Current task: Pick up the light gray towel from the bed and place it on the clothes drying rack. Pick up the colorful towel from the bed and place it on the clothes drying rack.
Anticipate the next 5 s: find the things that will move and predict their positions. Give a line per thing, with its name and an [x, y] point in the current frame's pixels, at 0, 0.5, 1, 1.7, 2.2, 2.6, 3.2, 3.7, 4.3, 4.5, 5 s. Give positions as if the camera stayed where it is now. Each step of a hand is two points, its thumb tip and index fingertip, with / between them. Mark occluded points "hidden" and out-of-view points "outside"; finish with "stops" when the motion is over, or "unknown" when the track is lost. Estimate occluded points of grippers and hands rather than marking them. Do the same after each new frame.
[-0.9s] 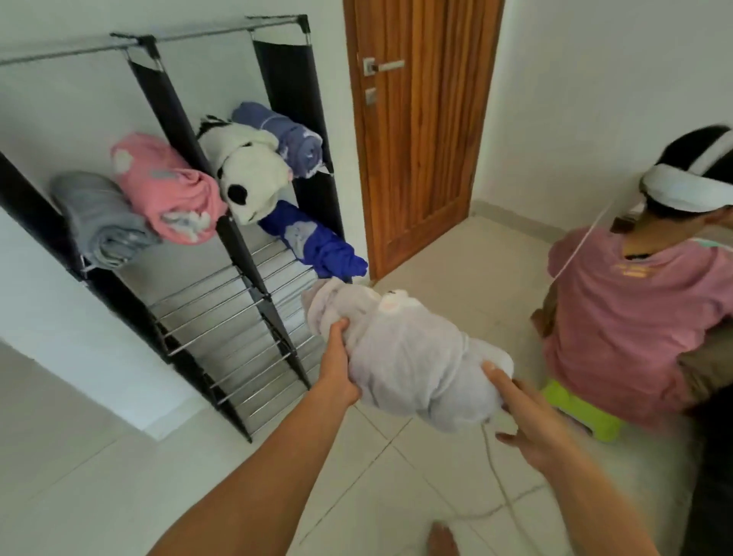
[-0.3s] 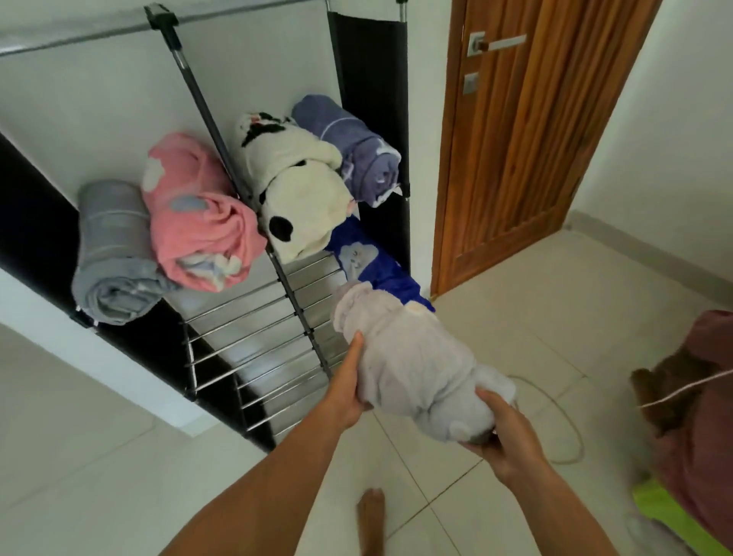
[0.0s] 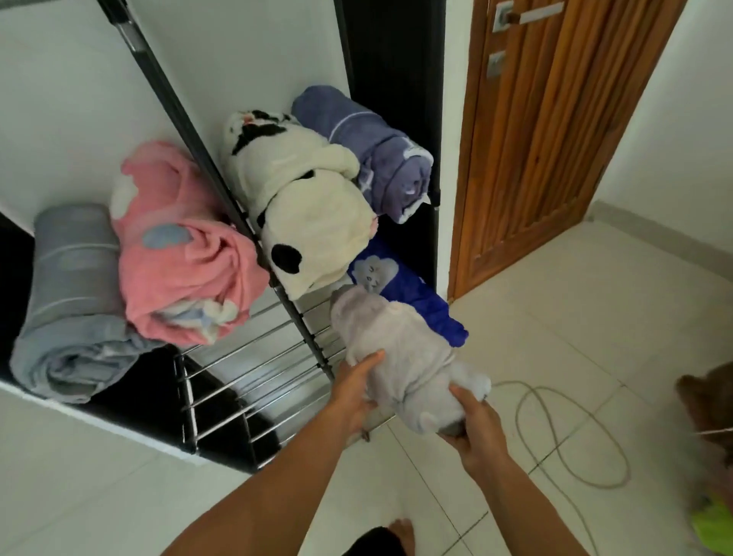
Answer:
light gray rolled towel: [405, 359] [363, 316] [354, 317] [347, 330] stops
left hand: [387, 351]/[373, 347] [352, 318]/[336, 303] [357, 352]/[343, 335] outside unknown
right hand: [449, 388]/[449, 383] [376, 333]/[381, 335] [396, 368]/[401, 366] outside unknown

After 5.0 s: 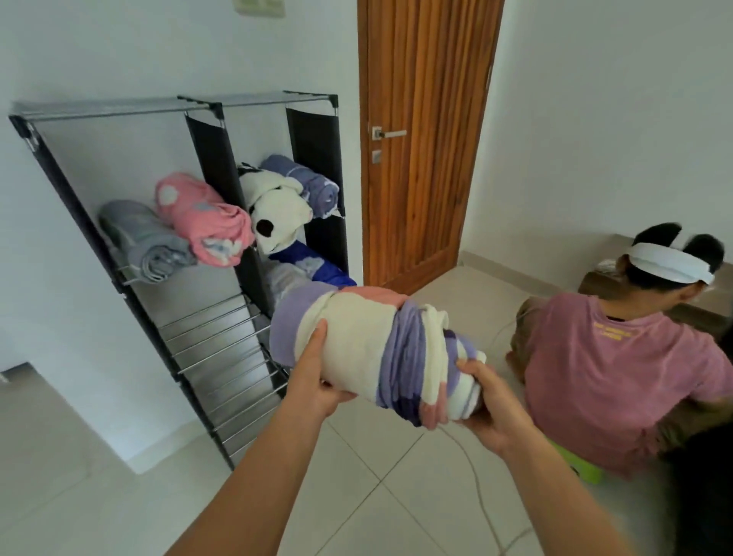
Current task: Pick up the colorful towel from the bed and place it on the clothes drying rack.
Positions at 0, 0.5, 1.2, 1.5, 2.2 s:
purple, white and pink rolled towel: [376, 352] [308, 359] [249, 338] [245, 325] [242, 312]
left hand: [328, 321]/[318, 347] [276, 329]/[266, 353] [228, 313]/[223, 326] [228, 310]/[229, 318] [227, 309]/[228, 311]
right hand: [450, 364]/[444, 353] [354, 354]/[360, 363] [276, 351]/[285, 351] [265, 327]/[269, 338] [249, 319]/[258, 323]

